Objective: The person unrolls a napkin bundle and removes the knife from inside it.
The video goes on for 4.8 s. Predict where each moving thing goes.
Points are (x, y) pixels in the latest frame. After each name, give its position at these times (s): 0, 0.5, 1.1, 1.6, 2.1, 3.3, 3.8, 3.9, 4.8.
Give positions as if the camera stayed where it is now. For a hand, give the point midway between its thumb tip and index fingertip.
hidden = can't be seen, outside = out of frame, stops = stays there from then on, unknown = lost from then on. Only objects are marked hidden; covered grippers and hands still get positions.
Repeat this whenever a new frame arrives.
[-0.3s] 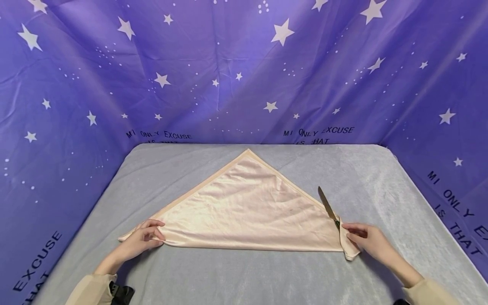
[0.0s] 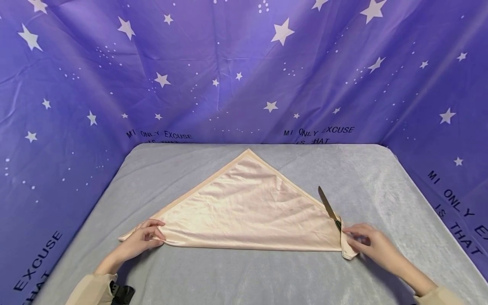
right hand: (351, 237) (350, 250) (352, 254) (354, 248) (356, 248) (376, 238) (373, 238) (372, 237) (353, 226)

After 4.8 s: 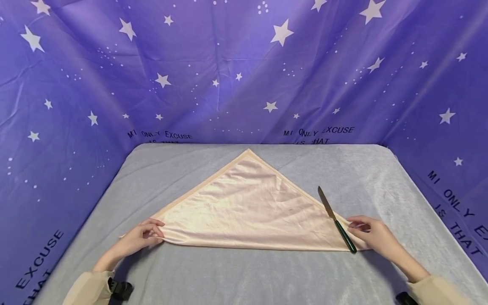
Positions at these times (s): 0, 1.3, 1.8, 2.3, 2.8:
green-handled gold knife: (335, 219) (336, 220) (337, 213) (339, 198) (338, 186)
left hand: (163, 241) (163, 232) (165, 227) (168, 225) (173, 225)
right hand: (353, 226) (345, 234) (345, 227) (347, 210) (345, 200)

